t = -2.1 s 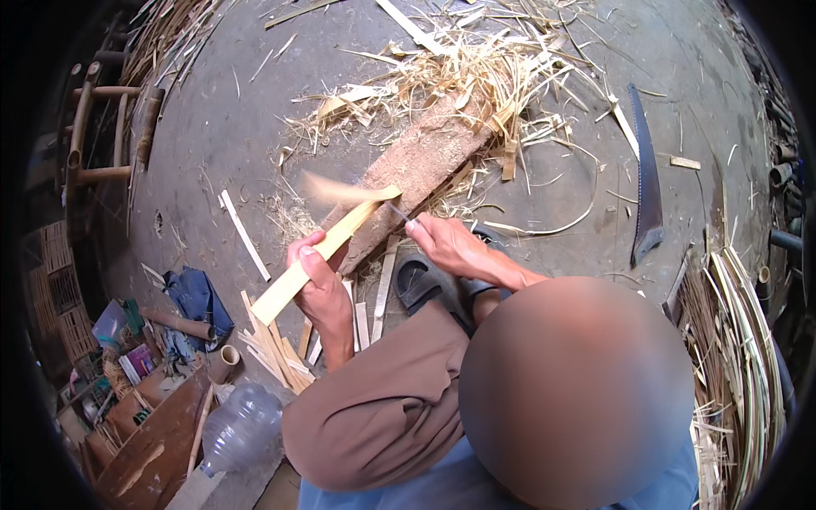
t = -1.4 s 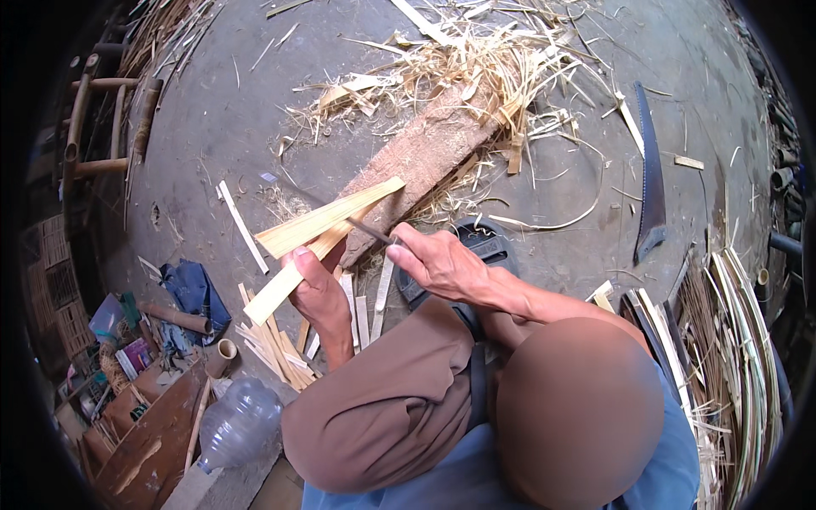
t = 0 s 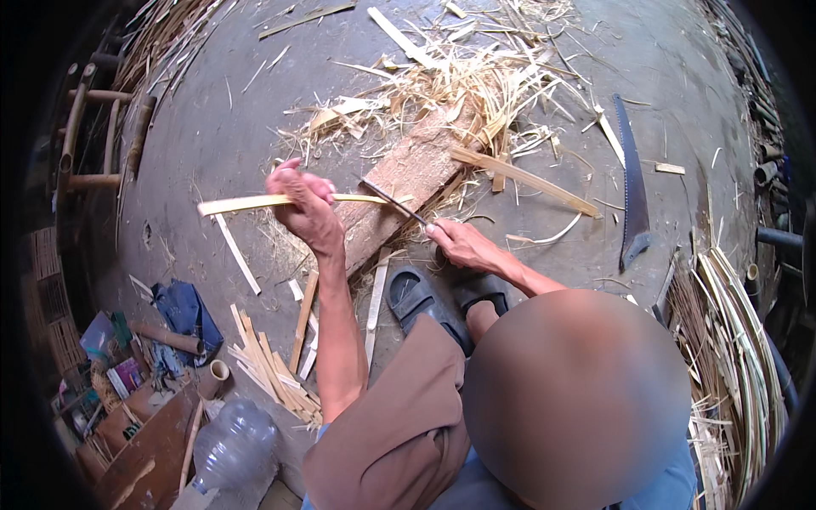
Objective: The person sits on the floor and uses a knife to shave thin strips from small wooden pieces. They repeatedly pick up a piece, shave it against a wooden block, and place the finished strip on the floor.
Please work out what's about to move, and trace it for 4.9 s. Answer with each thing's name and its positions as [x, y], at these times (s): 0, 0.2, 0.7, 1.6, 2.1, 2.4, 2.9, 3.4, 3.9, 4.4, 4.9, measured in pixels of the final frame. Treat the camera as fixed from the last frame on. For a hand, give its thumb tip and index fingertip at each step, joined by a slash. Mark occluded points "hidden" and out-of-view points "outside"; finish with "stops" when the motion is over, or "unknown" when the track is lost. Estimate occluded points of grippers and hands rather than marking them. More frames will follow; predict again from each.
knife with wooden handle: [405, 212] [411, 209] [395, 210] [366, 234] [365, 221] [409, 198] [417, 212] [417, 212] [417, 212] [448, 193] [369, 266]
pale bamboo strip: [291, 199] [287, 211] [297, 232] [304, 222] [299, 227] [299, 216] [298, 254] [337, 265] [330, 239] [362, 301] [313, 297]
left hand: [288, 173]/[296, 161] [258, 210]/[270, 185] [296, 217]/[318, 220] [309, 214]/[320, 234] [297, 223]/[314, 227] [287, 214]/[299, 212] [281, 243]/[299, 234] [264, 259]/[295, 249] [364, 257]/[366, 246] [362, 348]/[370, 338] [272, 362]/[288, 341]
right hand: [431, 232]/[442, 237] [428, 240]/[438, 240] [407, 231]/[414, 228] [395, 256]/[401, 244] [402, 245]/[413, 243] [437, 222]/[450, 220] [402, 256]/[406, 248] [402, 263]/[423, 285] [406, 253]/[404, 266] [476, 236]/[480, 221] [426, 290]/[433, 277]

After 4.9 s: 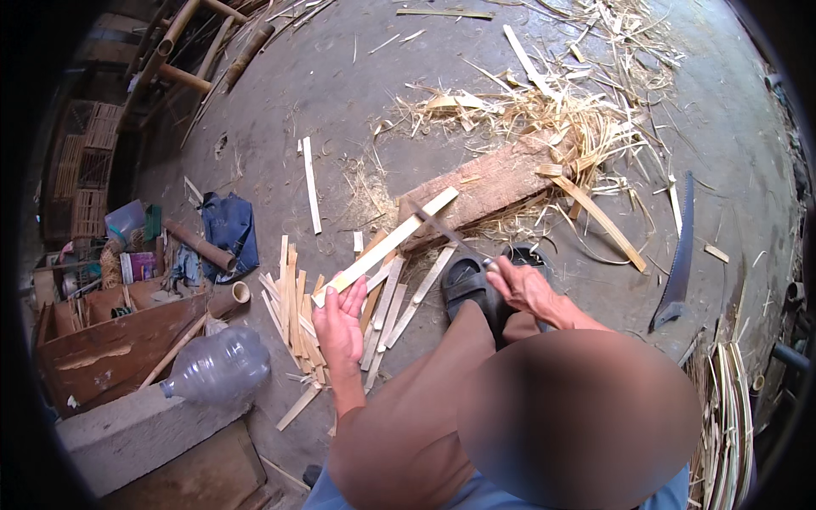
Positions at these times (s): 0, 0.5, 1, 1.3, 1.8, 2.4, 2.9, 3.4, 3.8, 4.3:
knife with wooden handle: [451, 236] [446, 234] [439, 232] [435, 231] [492, 211] stops
pale bamboo strip: [386, 246] [389, 231] [389, 207] [397, 204] [277, 250] hidden hidden hidden hidden hidden
thin yellowish bamboo strip: [603, 221] [603, 221] [603, 221] [603, 221] [603, 221] [569, 179] [493, 229] [497, 224] [478, 226] [412, 216]
left hand: [322, 288]/[343, 277] [333, 259]/[347, 248] [336, 215]/[332, 214] [343, 205]/[339, 217] [288, 258]/[280, 260] [385, 301]/[379, 289] [453, 193]/[466, 205] [410, 191]/[426, 192] [406, 200]/[414, 191] [378, 198]/[360, 179]
right hand: [488, 280]/[496, 272] [494, 263]/[502, 262] [489, 264]/[495, 264] [467, 269]/[477, 265] [553, 225]/[554, 224] [591, 219]/[589, 212] [527, 253]/[531, 272] [502, 232]/[505, 222] [485, 239]/[480, 215] [491, 249]/[505, 265]

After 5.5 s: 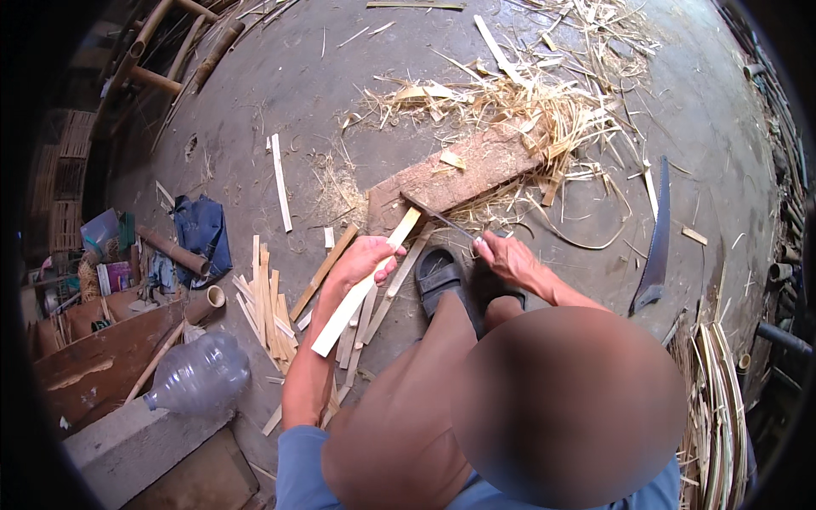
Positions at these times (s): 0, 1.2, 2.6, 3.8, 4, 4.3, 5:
knife with wooden handle: [446, 222] [474, 213] [490, 197] [372, 216] [432, 198] [389, 211] [445, 196]
flat bamboo slat: hidden hidden [329, 296] [393, 190] [393, 184] [395, 180] [396, 170]
left hand: [394, 247]/[403, 253] [365, 293]/[358, 294] [329, 325]/[335, 320] [320, 203]/[339, 214] [314, 195]/[337, 200] [325, 184]/[342, 192] [325, 172]/[347, 186]
right hand: [476, 246]/[487, 246] [509, 231]/[514, 235] [517, 215]/[515, 231] [409, 255]/[419, 248] [445, 230]/[456, 232] [443, 231]/[450, 234] [465, 222]/[473, 225]

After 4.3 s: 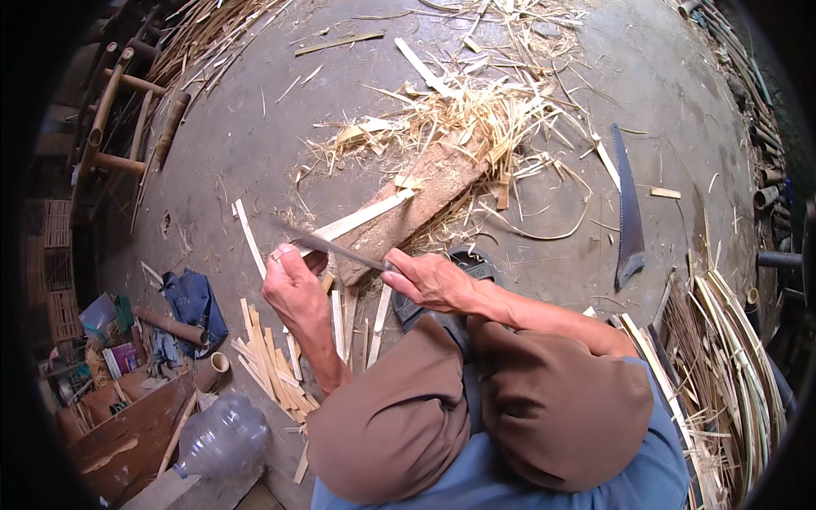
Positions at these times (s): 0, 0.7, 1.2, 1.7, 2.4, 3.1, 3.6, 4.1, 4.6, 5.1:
knife with wooden handle: [347, 254] [400, 225] [432, 208] [358, 240] [488, 110] [359, 272] [389, 224] [412, 210] [405, 105] [369, 192]
flat bamboo slat: [347, 223] [345, 213] [337, 222] [357, 267] [341, 309] [325, 229] [321, 232] [318, 232] [430, 180] [340, 212]
left hand: [283, 242]/[302, 244] [281, 231]/[305, 238] [304, 213]/[276, 210] [358, 246]/[351, 218] [345, 302]/[352, 271] [271, 250]/[296, 247] [263, 256]/[286, 253] [258, 261]/[276, 251] [374, 238]/[400, 240] [296, 210]/[293, 198]
right hand: [407, 258]/[417, 258] [429, 244]/[439, 244] [454, 234]/[464, 243] [423, 230]/[413, 221] [498, 154]/[490, 154] [395, 283]/[399, 273] [401, 252]/[415, 253] [430, 234]/[440, 244] [425, 179]/[426, 142] [385, 242]/[383, 196]

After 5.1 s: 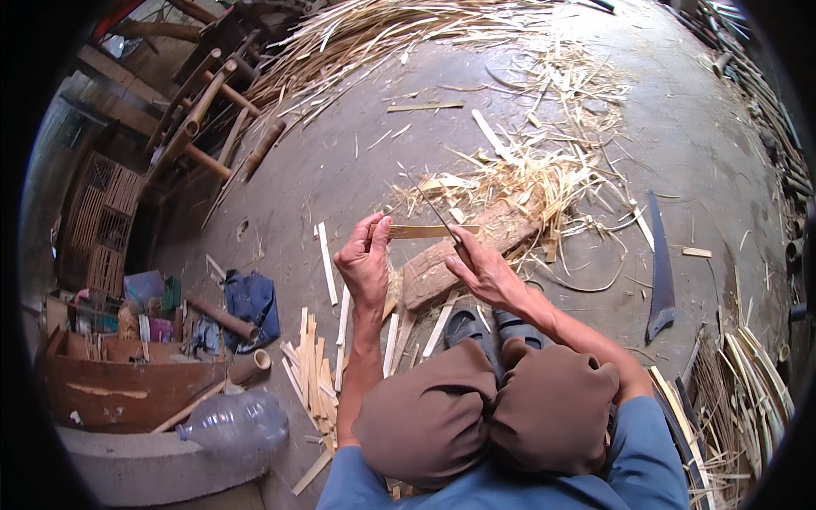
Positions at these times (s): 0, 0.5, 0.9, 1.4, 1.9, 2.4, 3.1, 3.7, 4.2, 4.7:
knife with wooden handle: [444, 223] [398, 259] [440, 257] [419, 267] [484, 261] [540, 234] [482, 201] [466, 218] [463, 219] [469, 231]
flat bamboo slat: [421, 232] [424, 244] [425, 239] [406, 241] [410, 247] [415, 258] [433, 231] [462, 230] [463, 228] [454, 239]
left hand: [389, 223]/[386, 216] [378, 244]/[397, 254] [365, 239]/[386, 250] [334, 243]/[356, 249] [335, 260]/[363, 253] [430, 268]/[431, 259] [407, 218]/[440, 215] [449, 224]/[472, 237] [441, 225]/[469, 226] [466, 126]/[467, 135]
right hand: [451, 262]/[453, 229] [427, 299]/[437, 293] [452, 285]/[461, 288] [458, 287]/[466, 294] [496, 290]/[503, 295] [550, 264]/[550, 282] [518, 253]/[509, 225] [506, 265]/[495, 242] [500, 273]/[487, 238] [498, 270]/[487, 230]

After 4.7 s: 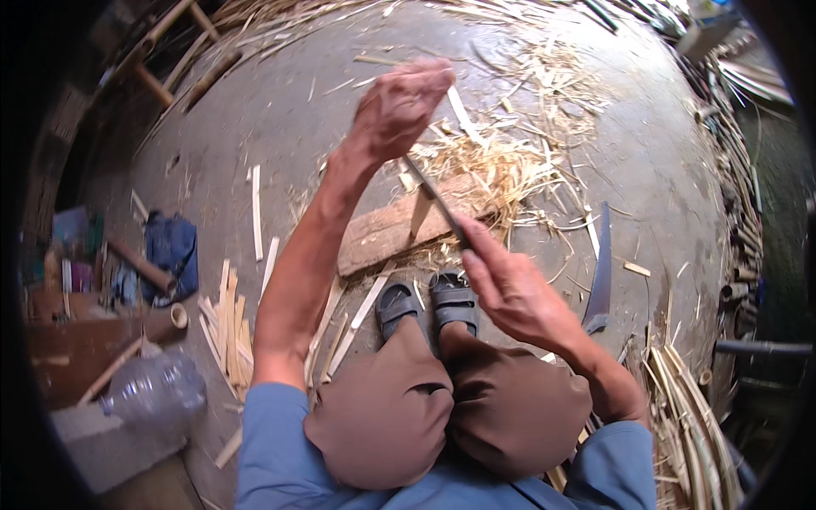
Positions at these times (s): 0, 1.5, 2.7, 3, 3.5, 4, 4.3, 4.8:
knife with wooden handle: [440, 204] [480, 137] [447, 187] [436, 195] [426, 199] [401, 225] [373, 235] [397, 231]
flat bamboo slat: [421, 210] [460, 148] [457, 142] [458, 145] [437, 160] [387, 206] [378, 223] [376, 224]
left hand: [457, 88]/[450, 98] [492, 109]/[482, 101] [469, 108]/[460, 106] [478, 110]/[467, 108] [432, 121]/[420, 126] [389, 164]/[379, 163] [361, 204]/[350, 207] [350, 231]/[331, 228]
right hand: [468, 254]/[459, 206] [491, 176]/[493, 170] [465, 215]/[467, 210] [454, 230]/[457, 229] [448, 236]/[453, 227] [413, 255]/[424, 249] [399, 263]/[410, 262] [413, 259]/[423, 261]

